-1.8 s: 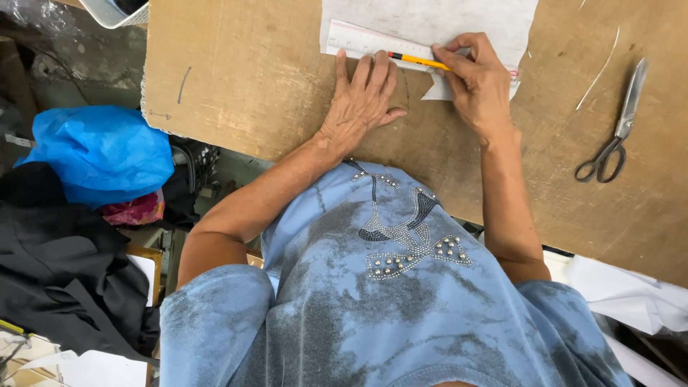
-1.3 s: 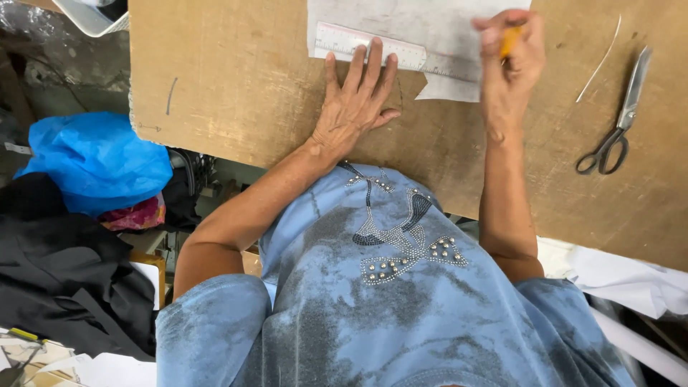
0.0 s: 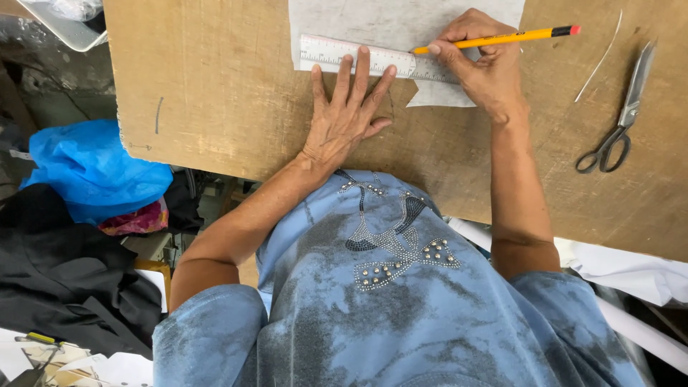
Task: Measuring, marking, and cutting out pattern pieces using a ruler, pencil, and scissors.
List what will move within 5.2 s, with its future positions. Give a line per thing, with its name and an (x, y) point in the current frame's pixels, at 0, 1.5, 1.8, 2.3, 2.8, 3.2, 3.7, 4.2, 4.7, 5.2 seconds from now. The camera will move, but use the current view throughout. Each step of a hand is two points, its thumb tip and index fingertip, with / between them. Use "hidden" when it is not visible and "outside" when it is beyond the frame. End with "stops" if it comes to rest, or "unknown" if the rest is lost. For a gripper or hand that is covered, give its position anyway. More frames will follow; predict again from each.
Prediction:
yellow pencil: (497, 40) (465, 39) (486, 48) (479, 33) (441, 28) (415, 38) (411, 38) (413, 36) stops
clear plastic ruler: (402, 63) (401, 63) (400, 65) (402, 62) (401, 63) (400, 67) (393, 61) (384, 61) stops
left hand: (390, 124)/(395, 68) (392, 123)/(393, 67) (390, 124)/(393, 65) (390, 124)/(393, 66) (390, 124)/(393, 67) (391, 121)/(390, 65) (392, 118)/(381, 62) (386, 114)/(373, 62) stops
right hand: (428, 43)/(437, 46) (399, 41)/(410, 47) (417, 53)/(429, 58) (413, 41)/(417, 38) (379, 38)/(379, 36) (358, 41)/(357, 41) stops

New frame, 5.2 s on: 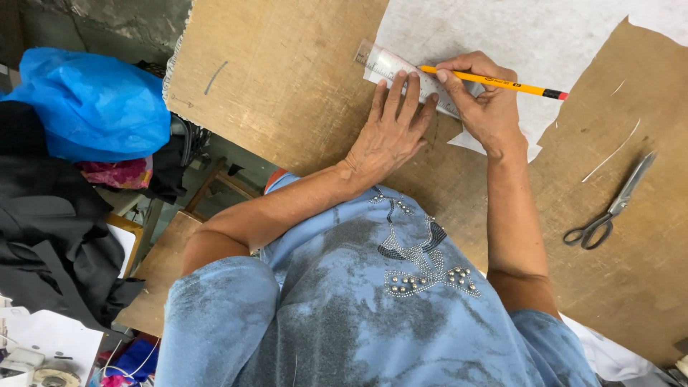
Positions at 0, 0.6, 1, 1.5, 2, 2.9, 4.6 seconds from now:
yellow pencil: (492, 82) (494, 81) (494, 79) (494, 80) (494, 79) (464, 39) (496, 116)
clear plastic ruler: (441, 98) (439, 97) (440, 97) (439, 98) (439, 97) (440, 98) (481, 126)
pointed white paper pattern strip: (413, 84) (413, 84) (413, 84) (413, 84) (413, 84) (413, 84) (432, 88)
left hand: (427, 141)/(433, 93) (427, 141)/(434, 93) (426, 141)/(434, 93) (424, 141)/(434, 93) (427, 139)/(434, 93) (425, 139)/(431, 94) (417, 89)/(430, 96)
right hand: (440, 71)/(438, 70) (440, 72)/(439, 69) (439, 70)/(439, 68) (440, 70)/(438, 69) (439, 69)/(439, 68) (439, 38)/(432, 45) (485, 134)/(496, 131)

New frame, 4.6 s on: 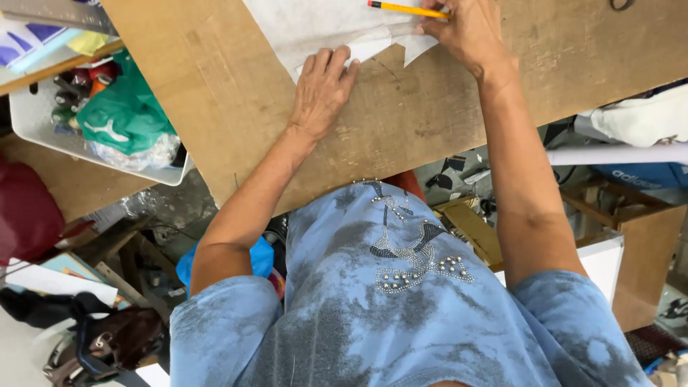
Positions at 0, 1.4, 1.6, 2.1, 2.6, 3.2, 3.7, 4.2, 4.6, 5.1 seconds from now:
yellow pencil: (415, 11) (438, 75) (435, 77) (430, 79) (432, 73) (459, 74) (462, 43) (458, 25) (462, 25) (457, 29)
clear plastic ruler: (414, 29) (381, 58) (380, 58) (380, 58) (380, 58) (380, 57) (376, 47) (374, 46) (372, 35) (375, 35)
left hand: (342, 64)/(351, 58) (382, 83)/(383, 26) (381, 84)/(384, 27) (381, 84)/(383, 27) (381, 85)/(383, 27) (380, 85)/(384, 26) (389, 79)/(372, 25) (391, 73)/(365, 23) (394, 60)/(362, 15) (395, 53)/(362, 8)
right hand: (424, 30)/(427, 18) (412, 53)/(410, 43) (411, 52)/(406, 45) (409, 51)/(404, 47) (410, 45)/(404, 42) (429, 42)/(421, 39) (435, 16)/(421, 2) (422, 7)/(408, 3) (422, 23)/(413, 19) (416, 25)/(408, 23)

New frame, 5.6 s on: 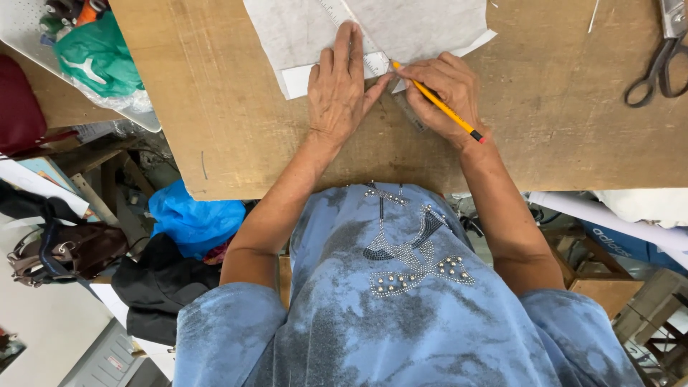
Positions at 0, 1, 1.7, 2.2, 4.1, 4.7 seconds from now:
yellow pencil: (437, 101) (437, 94) (437, 92) (408, 118) (534, 96) (534, 96)
clear plastic ruler: (373, 56) (368, 49) (369, 51) (365, 65) (546, 121) (546, 121)
black-handled scissors: (672, 30) (672, 30) (672, 30) (672, 30) hidden (608, 91)
large white interfacing sheet: (378, 22) (378, 22) (378, 22) (378, 22) (357, 22) (372, 29)
pointed white paper pattern strip: (335, 74) (335, 74) (335, 74) (337, 74) (232, 80) (232, 80)
left hand: (392, 70)/(355, 29) (393, 68)/(354, 27) (393, 68)/(354, 25) (368, 71)/(352, 35) (422, 118)/(451, 66) (397, 49)/(430, 33)
right hand: (407, 76)/(397, 73) (405, 70)/(394, 68) (406, 70)/(396, 71) (389, 96)/(397, 78) (636, 100)/(659, 67) (622, 98)/(636, 89)

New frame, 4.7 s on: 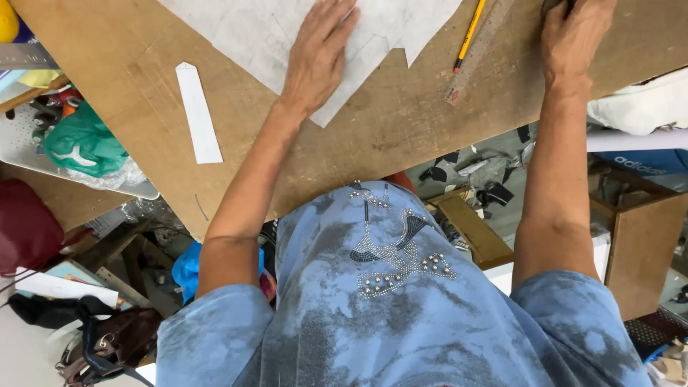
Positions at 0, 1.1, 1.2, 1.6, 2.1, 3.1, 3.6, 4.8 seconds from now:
black-handled scissors: (554, 5) (414, 113) (413, 113) (411, 107) (410, 106) (425, 115) (447, 90) (442, 78)
large white interfacing sheet: (306, 27) (361, 62) stops
left hand: (338, 39)/(360, 11) (354, 58)/(373, 37) (354, 58)/(373, 37) (354, 57)/(371, 35) (353, 57)/(371, 36) (344, 82)/(363, 61) (360, 112)/(373, 84) (364, 108)/(374, 84)
right hand: (569, 6)/outside (411, 150)/(433, 168) (409, 150)/(433, 167) (406, 147)/(429, 164) (403, 145)/(426, 163) (443, 137)/(461, 157) (472, 105)/(495, 113) (467, 104)/(503, 95)

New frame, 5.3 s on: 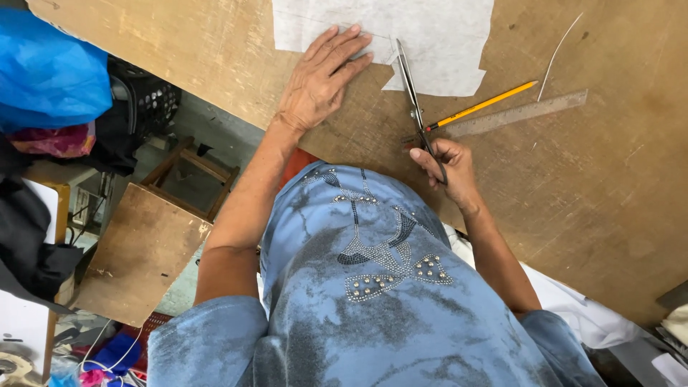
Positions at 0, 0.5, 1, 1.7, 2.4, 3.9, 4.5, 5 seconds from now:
black-handled scissors: (417, 114) (416, 113) (418, 111) (401, 103) (348, 124) (317, 118) (318, 116) (309, 114)
large white interfacing sheet: (387, 24) (387, 24) (387, 24) (387, 24) (346, 12) (285, 16) stops
left hand: (344, 64)/(372, 54) (344, 64)/(372, 55) (343, 63)/(371, 53) (352, 36)/outside (289, 85)/(266, 36) (252, 95)/(225, 49) (239, 81)/(195, 34) (245, 88)/(205, 38)
right hand: (413, 151)/(436, 170) (413, 150)/(441, 169) (414, 149)/(443, 166) (404, 144)/(432, 159) (372, 165)/(389, 168) (334, 168)/(370, 168) (333, 164)/(371, 166) (327, 164)/(353, 164)

